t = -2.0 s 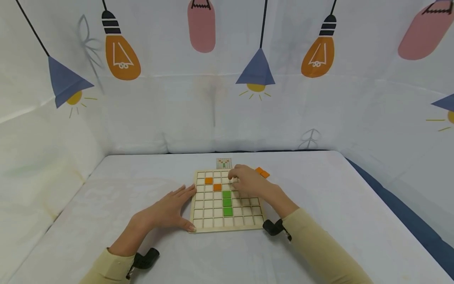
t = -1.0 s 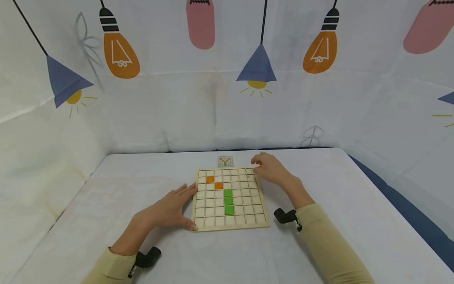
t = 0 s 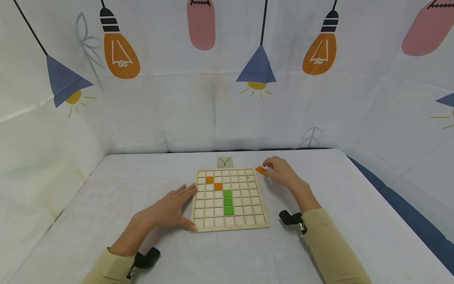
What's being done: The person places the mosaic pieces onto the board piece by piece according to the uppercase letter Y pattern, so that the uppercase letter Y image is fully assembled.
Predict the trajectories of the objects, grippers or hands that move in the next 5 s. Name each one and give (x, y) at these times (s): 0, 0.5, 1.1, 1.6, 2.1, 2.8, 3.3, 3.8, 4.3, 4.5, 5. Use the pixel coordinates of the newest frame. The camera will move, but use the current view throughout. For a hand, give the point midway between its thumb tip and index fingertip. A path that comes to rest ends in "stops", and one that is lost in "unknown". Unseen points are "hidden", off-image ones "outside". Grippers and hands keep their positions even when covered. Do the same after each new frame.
orange square mosaic tile: (265, 173) (265, 172) (265, 172) (265, 173) (265, 172) (265, 172) (264, 171) (261, 172) (255, 172) (252, 174) (246, 177)
right hand: (265, 171) (267, 173) (269, 174) (269, 174) (269, 174) (268, 174) (267, 175) (262, 173) (257, 175) (255, 177) (248, 180)

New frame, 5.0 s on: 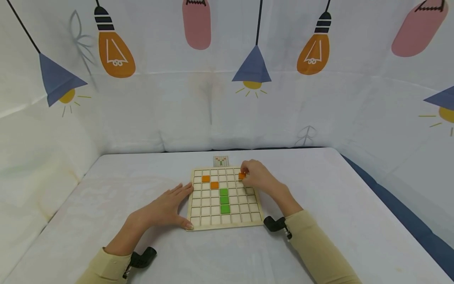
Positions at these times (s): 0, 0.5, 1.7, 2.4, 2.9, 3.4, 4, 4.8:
orange square mosaic tile: (242, 176) (236, 181) (233, 184) stops
right hand: (244, 179) (239, 184) (235, 185) (232, 185) (232, 185) (234, 185) (244, 174) (254, 169)

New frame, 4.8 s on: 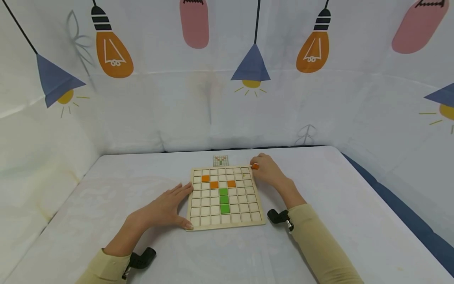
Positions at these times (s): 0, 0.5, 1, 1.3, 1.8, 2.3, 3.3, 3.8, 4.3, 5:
orange square mosaic tile: (255, 166) (255, 167) (255, 166) (255, 166) (255, 166) (256, 167) (254, 165) (250, 167) (245, 170) (241, 175)
right hand: (253, 168) (258, 170) (258, 169) (256, 169) (257, 169) (258, 170) (255, 168) (251, 169) (247, 173) (242, 177)

